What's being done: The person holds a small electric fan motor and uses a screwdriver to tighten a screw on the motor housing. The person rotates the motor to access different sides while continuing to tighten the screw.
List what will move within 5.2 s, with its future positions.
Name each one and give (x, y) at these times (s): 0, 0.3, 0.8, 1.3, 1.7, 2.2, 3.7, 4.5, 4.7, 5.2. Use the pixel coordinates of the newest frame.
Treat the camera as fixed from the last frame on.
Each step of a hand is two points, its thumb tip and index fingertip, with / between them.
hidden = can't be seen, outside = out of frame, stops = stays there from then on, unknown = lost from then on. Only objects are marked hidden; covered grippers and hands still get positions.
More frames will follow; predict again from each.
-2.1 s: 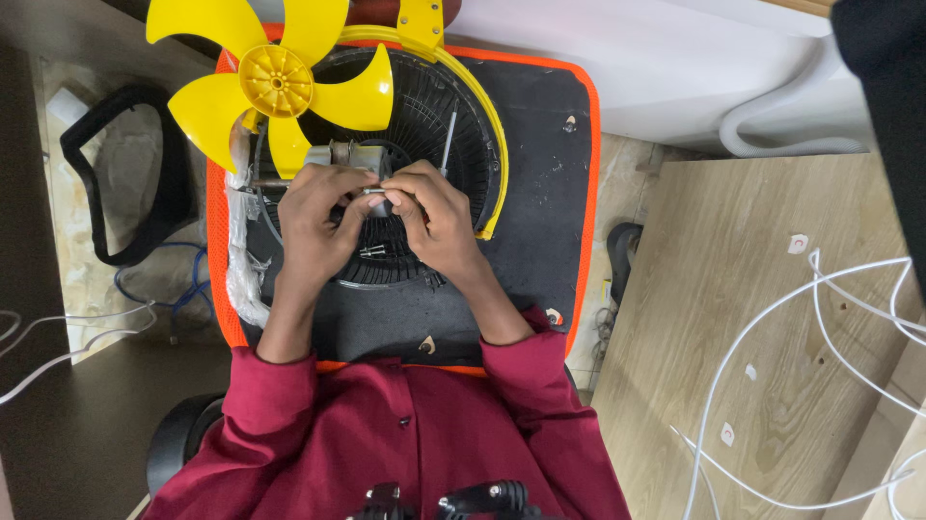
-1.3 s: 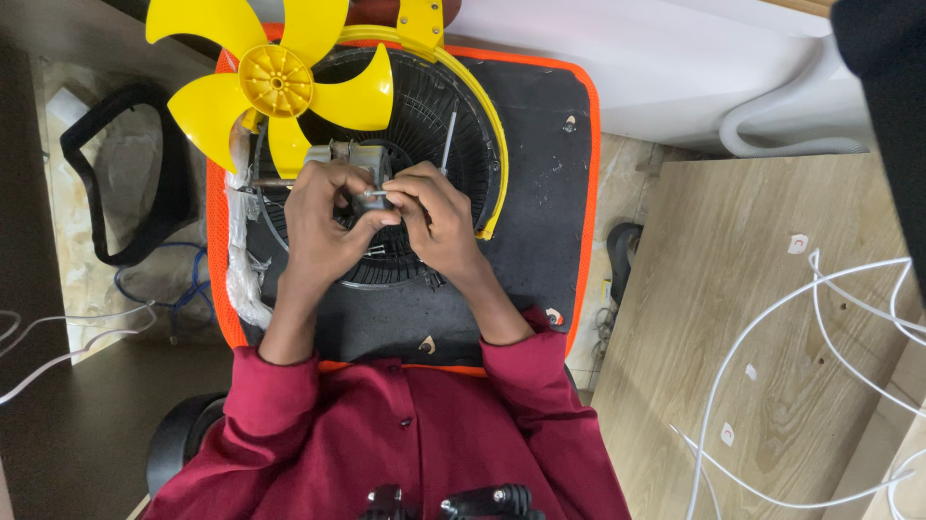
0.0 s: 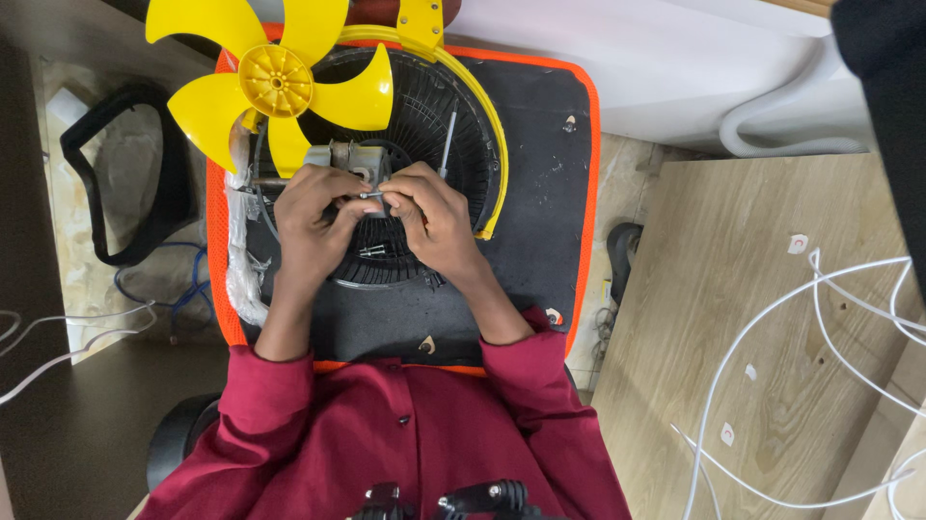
long metal screw: (372, 194) (376, 192) (373, 192) (371, 195) (389, 174) (392, 164) (373, 171) (352, 171) (362, 165) (366, 169)
left hand: (380, 198)/(365, 181) (374, 196)/(369, 184) (373, 195)/(369, 183) (375, 197)/(371, 183) (226, 182)/(242, 184) (296, 166)/(311, 167) (323, 194)/(329, 193) (313, 186)/(324, 186) (324, 189)/(332, 187) (306, 192)/(316, 187)
right hand: (385, 194)/(383, 188) (387, 192)/(383, 186) (388, 190)/(384, 184) (387, 191)/(385, 185) (401, 177)/(399, 171) (405, 167)/(400, 164) (403, 182)/(389, 162) (382, 194)/(372, 171) (390, 182)/(385, 159) (388, 176)/(386, 159)

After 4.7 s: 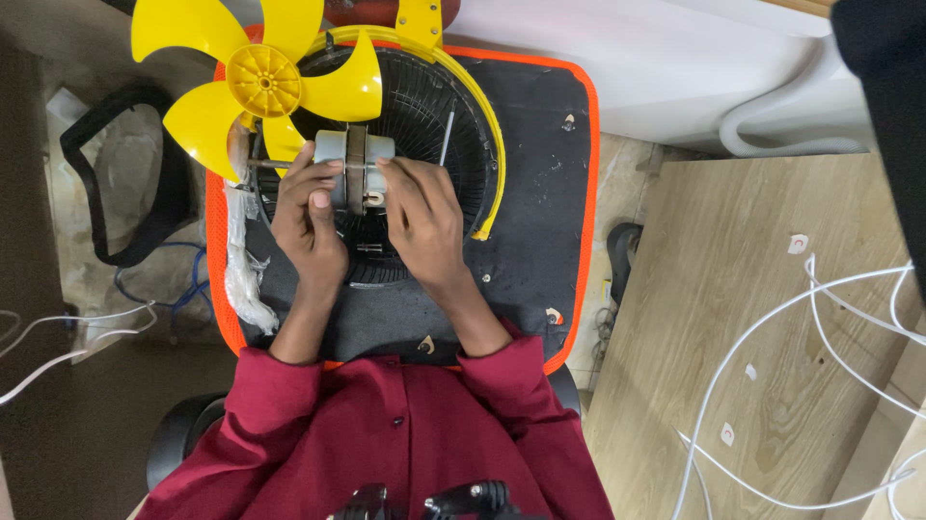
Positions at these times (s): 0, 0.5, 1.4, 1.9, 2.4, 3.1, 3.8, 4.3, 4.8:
silver fan motor: (354, 169) (355, 172) (356, 173) (356, 173) (352, 174) (339, 187) stops
long metal screw: (360, 165) (364, 169) (358, 173) (357, 173) (350, 177) (335, 200) (332, 207) stops
left hand: (322, 189)/(330, 187) (304, 192)/(314, 186) (312, 191)/(321, 188) (295, 192)/(314, 174) (325, 188)/(320, 162) (301, 206)/(293, 203) (315, 213)/(307, 204) (324, 220)/(311, 209) (322, 216)/(316, 209)
right hand: (388, 182)/(383, 159) (386, 176)/(384, 159) (373, 180)/(379, 164) (375, 185)/(381, 155) (367, 191)/(367, 174) (352, 205)/(352, 189) (349, 200)/(349, 179) (345, 199)/(347, 180) (351, 198)/(355, 173)

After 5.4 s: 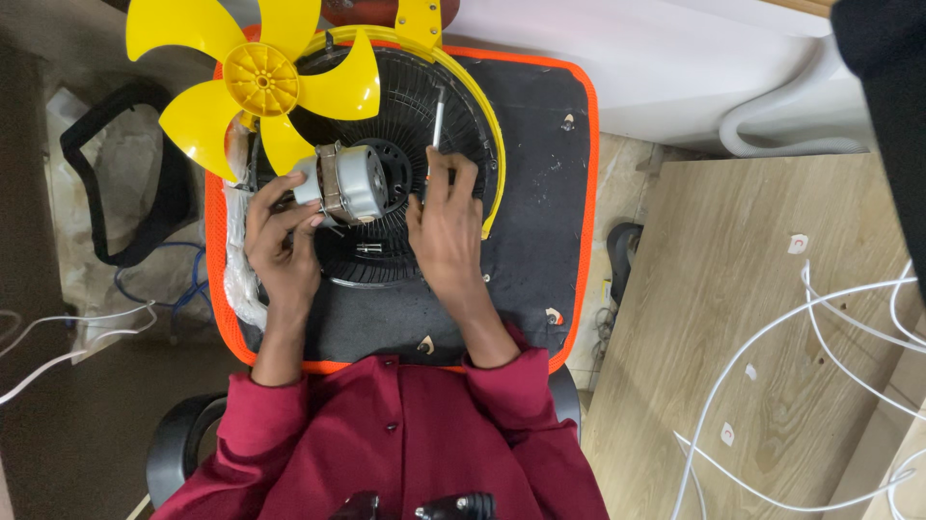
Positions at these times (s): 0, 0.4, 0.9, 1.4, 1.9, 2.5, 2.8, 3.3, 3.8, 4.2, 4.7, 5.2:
red and black screwdriver: (437, 139) (453, 145) (457, 122) (441, 144) (448, 165) (445, 158) (408, 193) (402, 196) (461, 159) (457, 158) stops
long metal screw: (334, 207) (334, 204) (330, 198) (324, 186) (324, 177) (324, 178) (330, 174) (330, 169) (330, 165) stops
left hand: (319, 211)/(317, 208) (319, 211)/(317, 206) (316, 200)/(313, 194) (306, 191)/(306, 187) (306, 185)/(305, 179) (306, 186)/(306, 180) (311, 182)/(312, 180) (311, 178)/(313, 168) (314, 168)/(311, 159) stops
right hand: (413, 197)/(434, 148) (443, 163)/(463, 116) (442, 168)/(463, 114) (493, 152)/(515, 124) (510, 148)/(524, 131) (507, 153)/(545, 122) (439, 170)/(454, 136) (424, 180)/(436, 143) (533, 159)/(549, 137) stops

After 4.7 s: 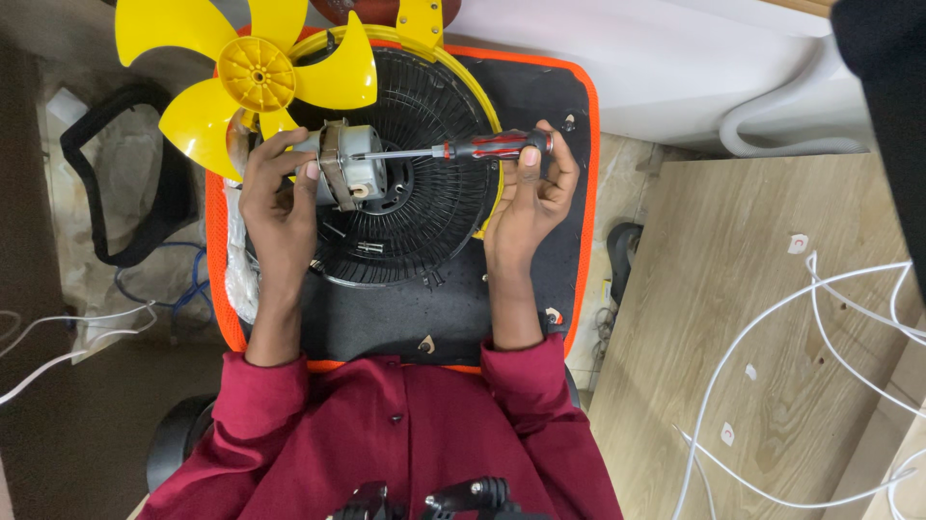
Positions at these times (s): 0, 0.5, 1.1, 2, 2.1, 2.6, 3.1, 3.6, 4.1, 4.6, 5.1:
red and black screwdriver: (459, 149) (457, 148) (456, 148) (454, 145) (454, 142) (451, 145) (449, 145) (440, 149) stops
long metal screw: (330, 156) (332, 156) (331, 156) (330, 157) (330, 157) (328, 160) (325, 159) (318, 162) (318, 165) (318, 164) (312, 160)
left hand: (312, 163)/(313, 157) (315, 161)/(316, 155) (316, 162)/(316, 154) (314, 165)/(312, 155) (315, 166)/(312, 156) (310, 172)/(309, 158) (308, 169)/(303, 159) (303, 170)/(298, 160) stops
right hand: (531, 153)/(548, 133) (530, 153)/(549, 133) (531, 152)/(549, 132) (520, 149)/(551, 120) (516, 155)/(549, 121) (508, 152)/(546, 123) (506, 148)/(539, 119) (500, 153)/(538, 125) (493, 155)/(531, 132) (501, 149)/(540, 128) (491, 149)/(529, 135)

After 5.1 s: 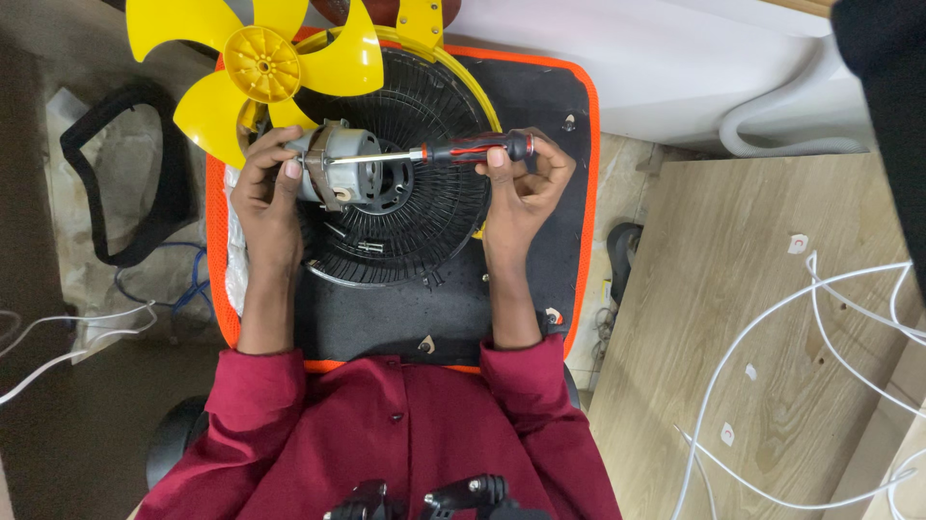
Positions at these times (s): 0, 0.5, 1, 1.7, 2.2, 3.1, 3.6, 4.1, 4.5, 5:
long metal screw: (314, 160) (314, 159) (314, 157) (314, 161) (314, 162) (314, 162) (314, 163) (312, 161) (316, 140) (314, 137)
left hand: (298, 163)/(296, 156) (298, 162)/(296, 154) (296, 161)/(296, 153) (299, 165)/(296, 155) (298, 166)/(296, 156) (299, 167)/(295, 157) (299, 168)/(295, 158) (297, 166)/(293, 156) (299, 145)/(297, 139) (298, 143)/(299, 135)

